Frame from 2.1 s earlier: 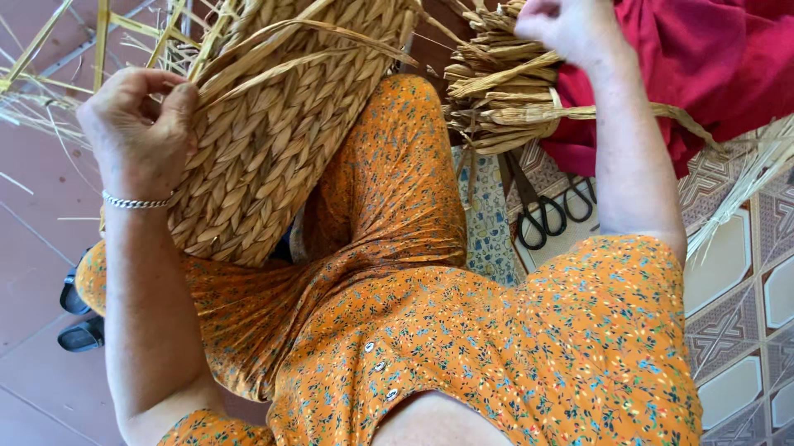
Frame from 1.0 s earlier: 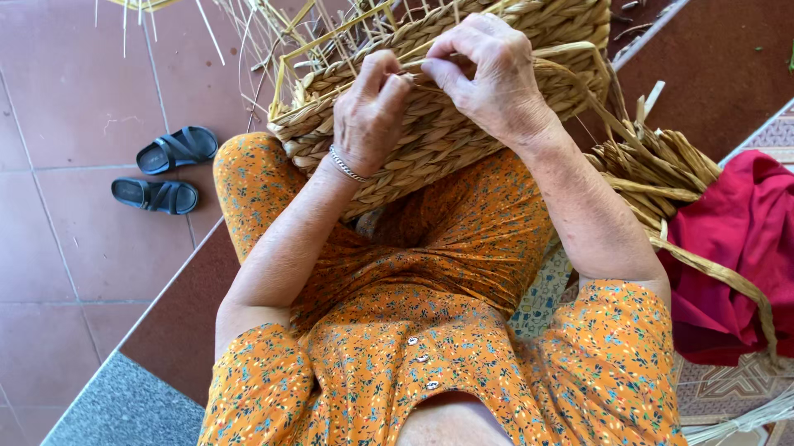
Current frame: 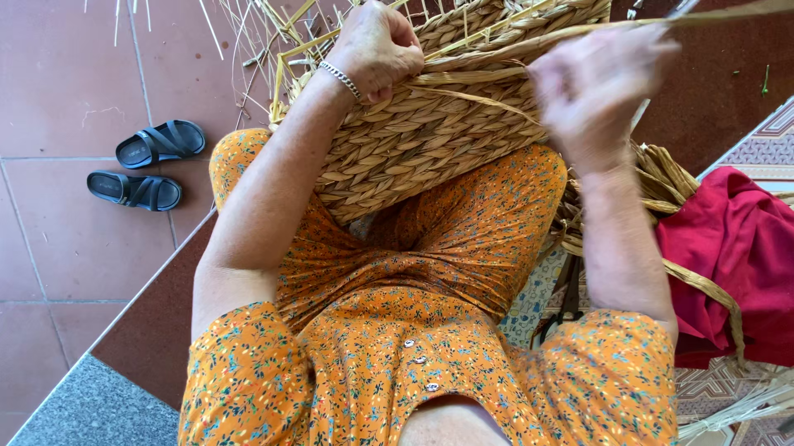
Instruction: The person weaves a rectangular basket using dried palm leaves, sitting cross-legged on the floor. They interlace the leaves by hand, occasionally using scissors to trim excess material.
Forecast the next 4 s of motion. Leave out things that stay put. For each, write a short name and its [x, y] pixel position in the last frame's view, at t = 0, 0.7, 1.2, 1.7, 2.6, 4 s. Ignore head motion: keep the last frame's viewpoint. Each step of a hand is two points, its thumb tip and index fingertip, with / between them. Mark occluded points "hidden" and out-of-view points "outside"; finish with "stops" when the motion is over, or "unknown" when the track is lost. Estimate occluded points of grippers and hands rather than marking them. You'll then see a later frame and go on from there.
dried palm leaf strand: [546, 43] [490, 105] [487, 113] [440, 58] [465, 35] [412, 52]
left hand: [412, 58]/[415, 63] [426, 58]/[419, 57] [426, 69]/[428, 64] [432, 77]/[433, 73] [430, 77]/[442, 70] [392, 34]/[381, 38]
right hand: [526, 73]/[546, 64] [529, 130]/[546, 134] [506, 80]/[507, 77] [441, 87]/[437, 75] [440, 91]/[444, 84] [462, 89]/[463, 72]

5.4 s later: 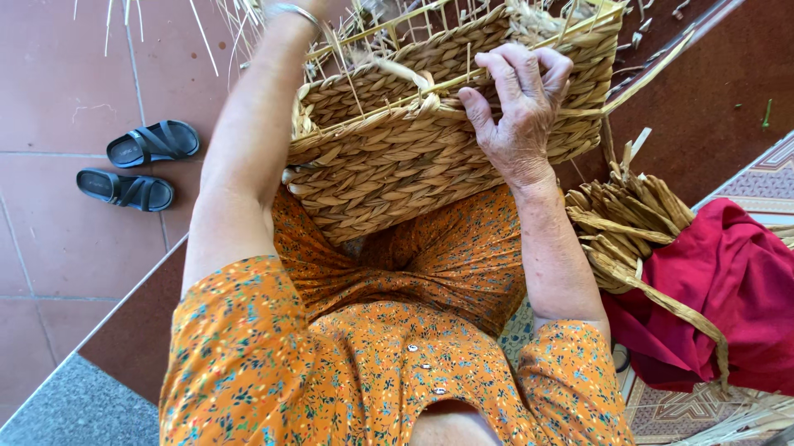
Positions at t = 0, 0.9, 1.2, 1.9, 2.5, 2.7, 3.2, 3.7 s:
dried palm leaf strand: hidden [473, 38] [495, 30] [513, 45] [487, 45] hidden hidden hidden
right hand: [457, 89]/[481, 57] [449, 97]/[496, 48] [466, 105]/[486, 72] [463, 109]/[478, 83] [472, 101]/[493, 83] [471, 98]/[492, 87] [489, 94]/[507, 90] [503, 77]/[517, 52]

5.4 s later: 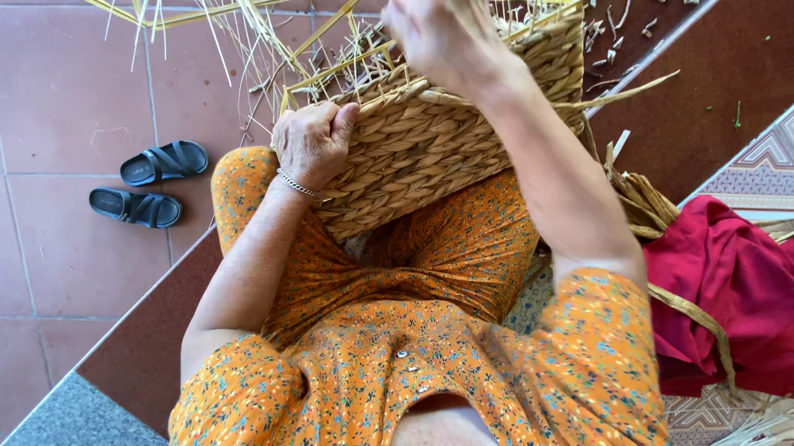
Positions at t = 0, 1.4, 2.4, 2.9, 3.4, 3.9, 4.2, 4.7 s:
rectangular woven basket: [428, 118] [383, 118] stops
dried palm leaf strand: [428, 89] [509, 89] [449, 84] [461, 70] [542, 107] [438, 83] [440, 85] [452, 86]
left hand: [354, 107]/[338, 126] [345, 61]/[328, 23] [399, 100]/[419, 48] [405, 81]/[407, 78] [407, 65]/[402, 36] [409, 84]/[422, 73] [412, 94]/[433, 78] [408, 89]/[431, 77]
right hand: [377, 12]/[395, 26] [624, 86]/[652, 73] [450, 101]/[450, 78] [427, 65]/[447, 59] [437, 84]/[452, 77] [444, 88]/[454, 81] [444, 77]/[454, 75] [446, 90]/[451, 76]

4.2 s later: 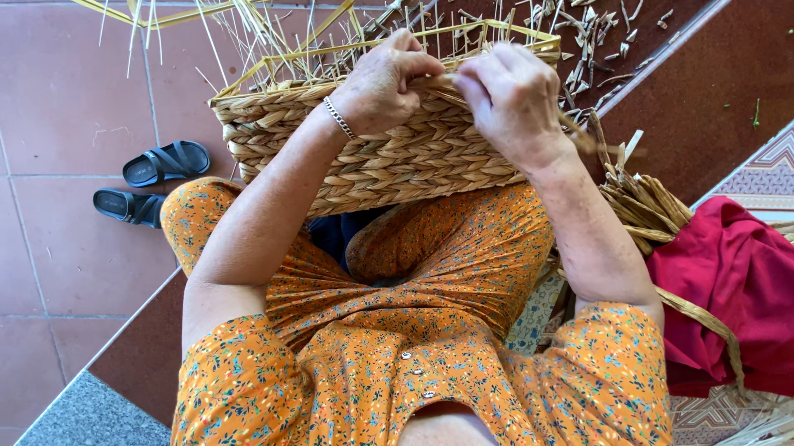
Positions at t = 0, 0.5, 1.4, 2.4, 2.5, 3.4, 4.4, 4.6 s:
dried palm leaf strand: [447, 84] [460, 86] [456, 84] [463, 87] [463, 85] [472, 80] [479, 92] [478, 92]
left hand: [417, 94]/[439, 77] [413, 90]/[437, 76] [416, 68]/[417, 75] [436, 65]/[436, 65] [441, 63]/[448, 67] [445, 79]/[436, 72] [426, 66]/[429, 66] [441, 66]/[433, 63]
right hand: [451, 77]/[462, 75] [454, 91]/[459, 76] [452, 72]/[481, 69] [468, 97]/[478, 78] [475, 95]/[485, 83] [477, 64]/[500, 62] [473, 86]/[495, 98] [472, 90]/[488, 100]

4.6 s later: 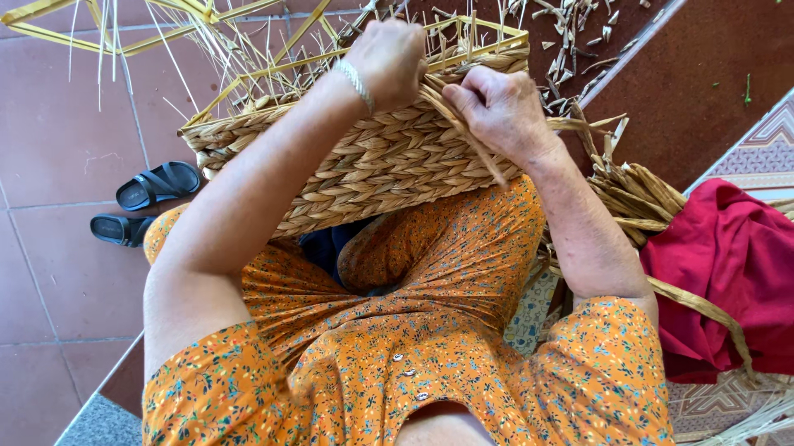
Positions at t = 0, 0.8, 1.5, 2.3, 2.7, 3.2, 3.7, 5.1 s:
dried palm leaf strand: [453, 89] [465, 73] [465, 77] [506, 88] [508, 74] [490, 69] [519, 72] [532, 84]
left hand: [413, 66]/[404, 63] [427, 97]/[446, 63] [424, 64]/[431, 75] [460, 49]/[465, 36] [474, 60]/[462, 59] [451, 55]/[447, 59] [454, 38]/[453, 34] [467, 54]/[459, 54]
right hand: [445, 88]/[463, 96] [460, 75]/[467, 63] [448, 59]/[478, 62] [491, 98]/[502, 91] [500, 30]/[509, 24] [489, 59]/[516, 68] [499, 92]/[522, 74] [516, 37]/[514, 28]

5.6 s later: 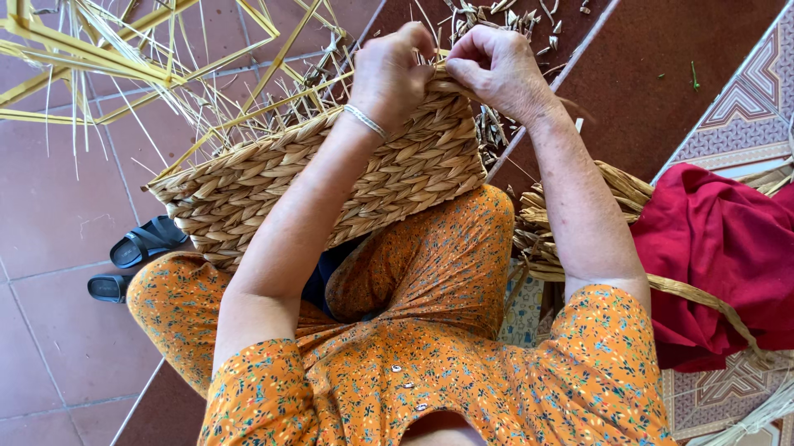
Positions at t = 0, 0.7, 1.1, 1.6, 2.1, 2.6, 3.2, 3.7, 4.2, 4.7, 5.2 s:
rectangular woven basket: [316, 161] [317, 162] [317, 166] [319, 165] [280, 171] [280, 182] [310, 211] [317, 218] [312, 220] [316, 216] [323, 213]
dried palm leaf strand: [459, 82] [468, 93] [458, 96] [460, 89] [440, 86] [457, 120] [438, 148] [444, 174] [464, 182] [418, 125] [413, 116]
left hand: [429, 66]/[429, 54] [427, 104]/[422, 108] [432, 49]/[416, 46] [193, 184]/[143, 175] [142, 203]/[132, 201] [134, 205]/[138, 211] [178, 230]/[131, 207] [406, 142]/[402, 135] [406, 152]/[406, 147] [410, 159]/[404, 152] [364, 76]/[376, 77]
right hand: [448, 64]/[454, 62] [434, 73]/[453, 63] [453, 76]/[470, 79] [452, 63]/[464, 64] [425, 47]/[441, 53] [440, 76]/[449, 79] [433, 118]/[439, 123] [436, 140]/[445, 133] [523, 189]/[525, 193] [423, 167]/[424, 167] [420, 163]/[423, 155]

